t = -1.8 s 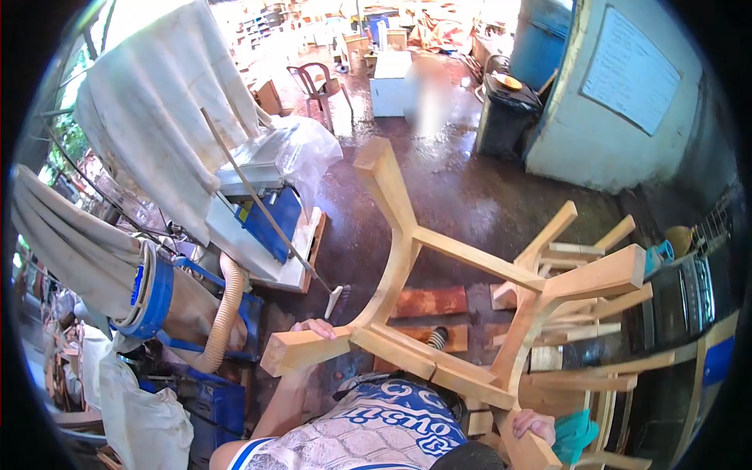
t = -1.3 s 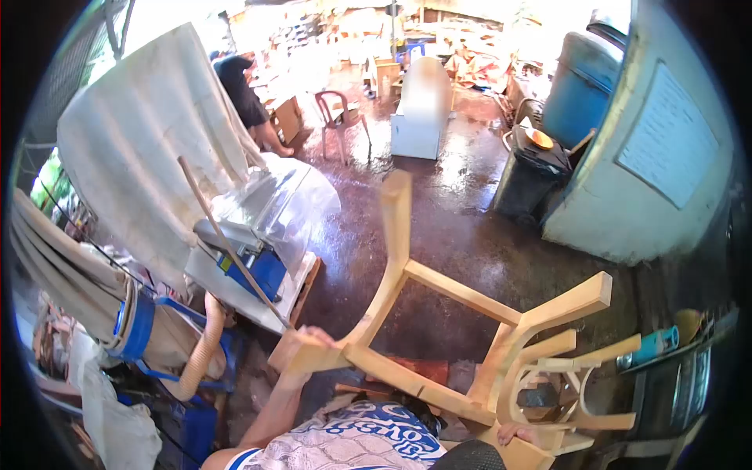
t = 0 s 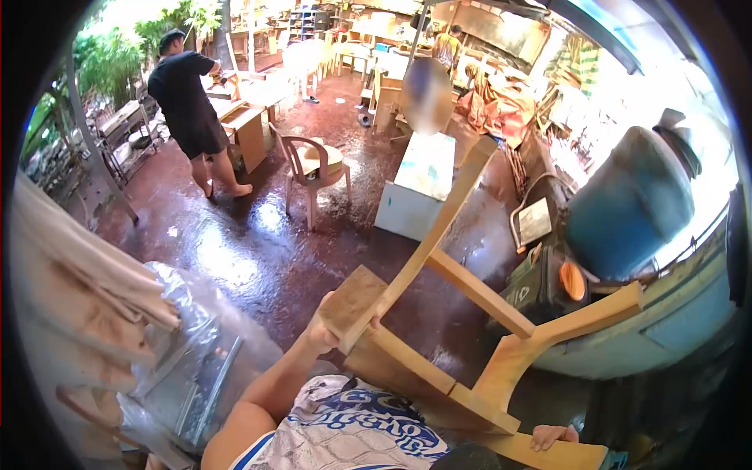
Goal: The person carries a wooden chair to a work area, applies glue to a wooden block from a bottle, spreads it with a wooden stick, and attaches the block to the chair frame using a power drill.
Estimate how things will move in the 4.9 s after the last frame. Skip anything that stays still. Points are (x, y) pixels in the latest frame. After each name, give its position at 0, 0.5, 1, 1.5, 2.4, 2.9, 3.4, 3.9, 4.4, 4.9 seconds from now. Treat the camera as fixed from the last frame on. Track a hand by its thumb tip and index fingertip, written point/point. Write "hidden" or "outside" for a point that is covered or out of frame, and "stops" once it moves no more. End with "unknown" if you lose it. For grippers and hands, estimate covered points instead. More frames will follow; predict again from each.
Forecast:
wooden armchair frame: (441, 358) (394, 167) (409, 98) (421, 73) (401, 48) (385, 37) (362, 30) (351, 19) (346, 17) (340, 14)
left hand: (330, 347)/(372, 308) (331, 133)/(358, 144) (388, 67)/(398, 80) (404, 51)/(417, 64) (380, 35)/(387, 42) (369, 31)/(370, 35) (344, 28)/(344, 32) (331, 17)/(334, 19) (327, 16)/(331, 19) (327, 12)/(331, 13)
right hand: (574, 428)/(547, 445) (514, 240)/(492, 252) (460, 125)/(450, 129) (445, 88)/(437, 91) (442, 53)/(434, 56) (425, 39)/(419, 42) (395, 30)/(390, 33) (380, 19)/(376, 22) (371, 16)/(367, 18) (364, 14)/(362, 14)

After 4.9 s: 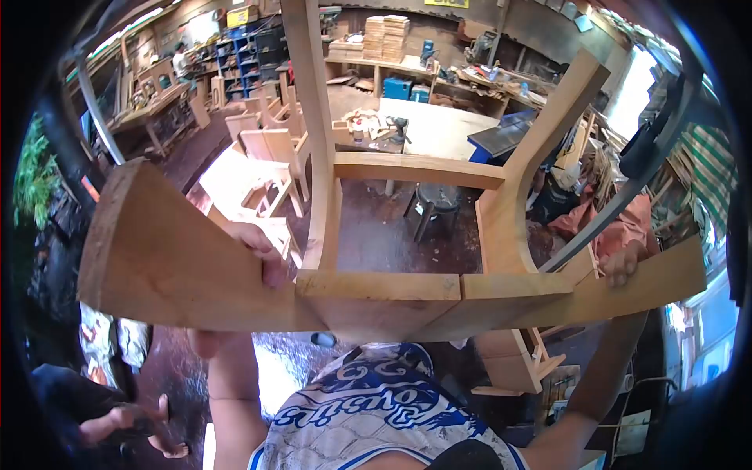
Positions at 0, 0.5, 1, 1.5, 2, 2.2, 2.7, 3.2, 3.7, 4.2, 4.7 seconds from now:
wooden armchair frame: (411, 258) (395, 188) (390, 160) (371, 188) (364, 204) (361, 201) (350, 168) (340, 153) (339, 159) (341, 166) (344, 164)
left hand: (192, 354)/(256, 246) (321, 148)/(328, 112) (333, 91)/(340, 97) (322, 160)/(326, 168) (325, 206)/(326, 212) (321, 208)/(321, 213) (302, 146)/(302, 151) (353, 204)/(350, 211) (362, 193)/(361, 200) (362, 186)/(364, 193) (354, 190)/(354, 194)
right hand: (648, 261)/(628, 258) (464, 248)/(453, 246) (450, 220)/(445, 228) (432, 220)/(435, 232) (418, 218)/(425, 232) (408, 203)/(416, 217) (382, 153)/(383, 160) (360, 119)/(362, 120) (376, 170)/(381, 176) (368, 158)/(370, 160) (366, 154)/(367, 158)

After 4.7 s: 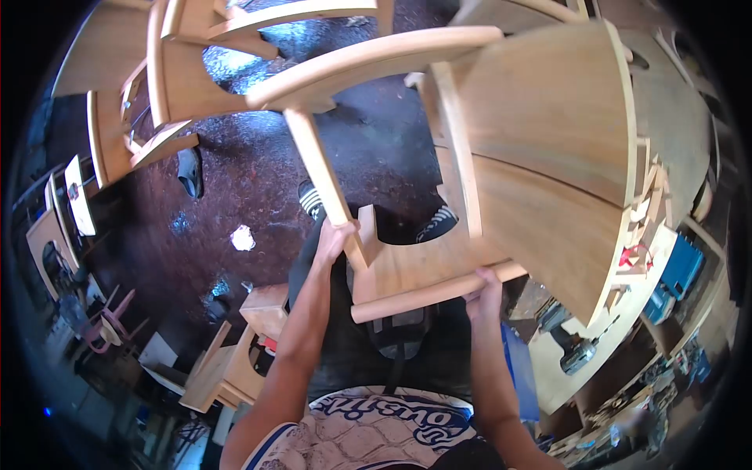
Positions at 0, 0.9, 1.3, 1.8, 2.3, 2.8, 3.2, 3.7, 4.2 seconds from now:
left hand: (353, 225)/(352, 221) (305, 245)/(311, 222) (398, 283)/(393, 266) (420, 295)/(416, 281) (424, 290)/(418, 278) (333, 377)/(375, 364) (281, 171)/(286, 159) (275, 163)/(297, 144) (278, 166)/(296, 148)
right hand: (476, 269)/(474, 261) (459, 279)/(463, 262) (455, 340)/(463, 332) (474, 307)/(489, 293) (486, 296)/(500, 283) (478, 333)/(481, 328) (407, 147)/(405, 147) (402, 122)/(403, 119) (402, 124)/(404, 122)

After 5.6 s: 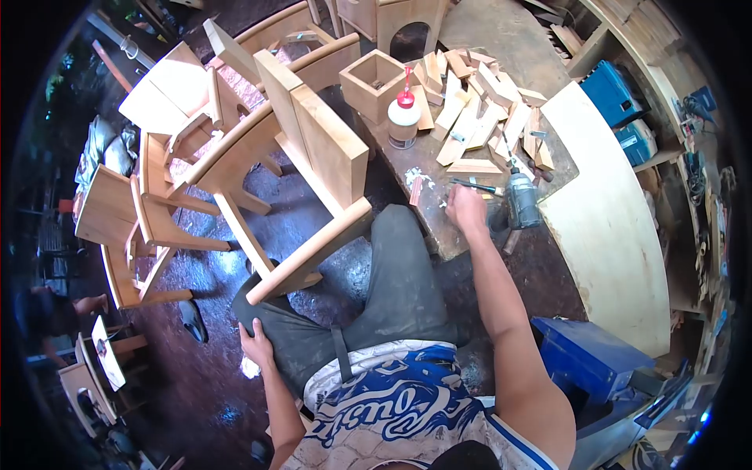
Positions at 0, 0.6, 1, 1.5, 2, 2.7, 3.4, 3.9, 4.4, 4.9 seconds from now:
long mitred wooden block: (515, 127) (515, 127) (515, 127) (515, 127) (515, 127) (515, 127) (515, 127) (520, 117) (519, 113) (521, 110)
left hand: (255, 320)/(245, 321) (327, 197)/(324, 188) (330, 196)/(328, 197) (333, 193)/(330, 198) stops
right hand: (453, 200)/(455, 198) (463, 236)/(466, 234) (456, 225)/(458, 224) (448, 190)/(457, 177) (459, 127)/(485, 115) (531, 60)/(533, 56) (512, 166)/(520, 160) (516, 150)/(524, 148) (507, 148)/(504, 134) (496, 134)/(496, 134)

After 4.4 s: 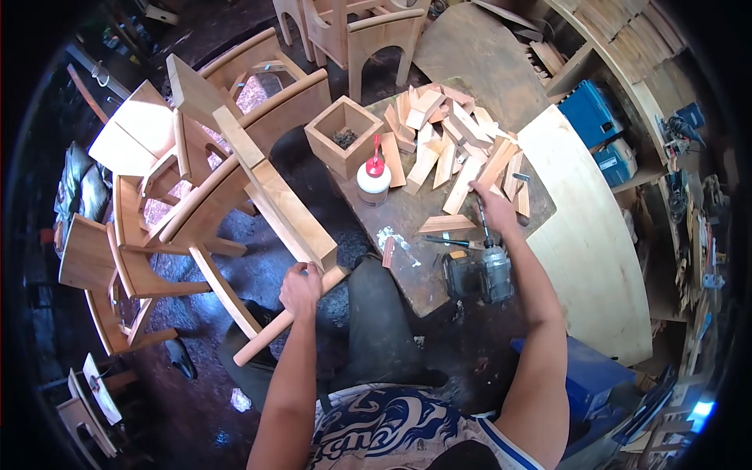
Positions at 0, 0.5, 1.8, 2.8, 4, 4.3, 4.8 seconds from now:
trapezoid wooden block: (447, 223) (447, 223) (481, 182) (496, 200) hidden hidden hidden
long mitred wooden block: (496, 164) (498, 162) (512, 173) (512, 173) hidden hidden hidden
right hand: (482, 203)/(479, 186) (471, 189)/(471, 189) (494, 199)/(500, 187) (505, 241)/(517, 235) (494, 189)/(502, 175) (483, 189)/(486, 183) (530, 160)/(531, 154)

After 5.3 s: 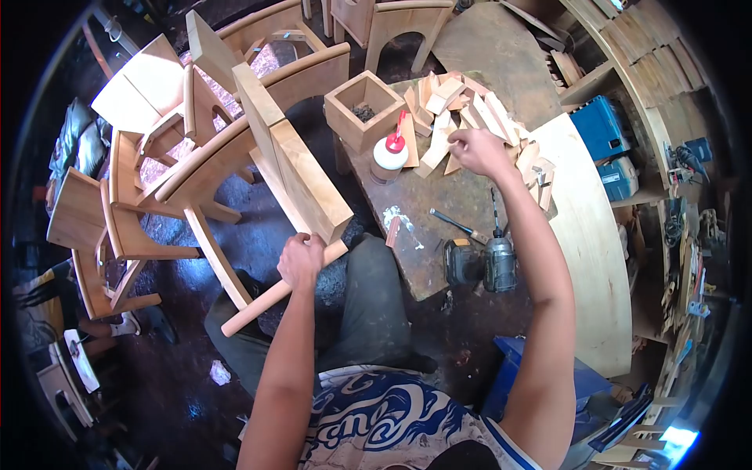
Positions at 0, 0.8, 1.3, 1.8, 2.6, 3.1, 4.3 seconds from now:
orange-brown wooden block: (409, 141) (449, 123) (535, 163) (523, 153) stops
cream mitred wooden block: (434, 153) (434, 153) (434, 153) (434, 153) (542, 171) (538, 179) (538, 179)
right hand: (458, 145)/(455, 140) (450, 120)/(458, 122) (537, 166)/(540, 175) (464, 143)/(451, 125) (553, 171)/(554, 179) (451, 145)/(441, 139) (427, 122)/(430, 125)

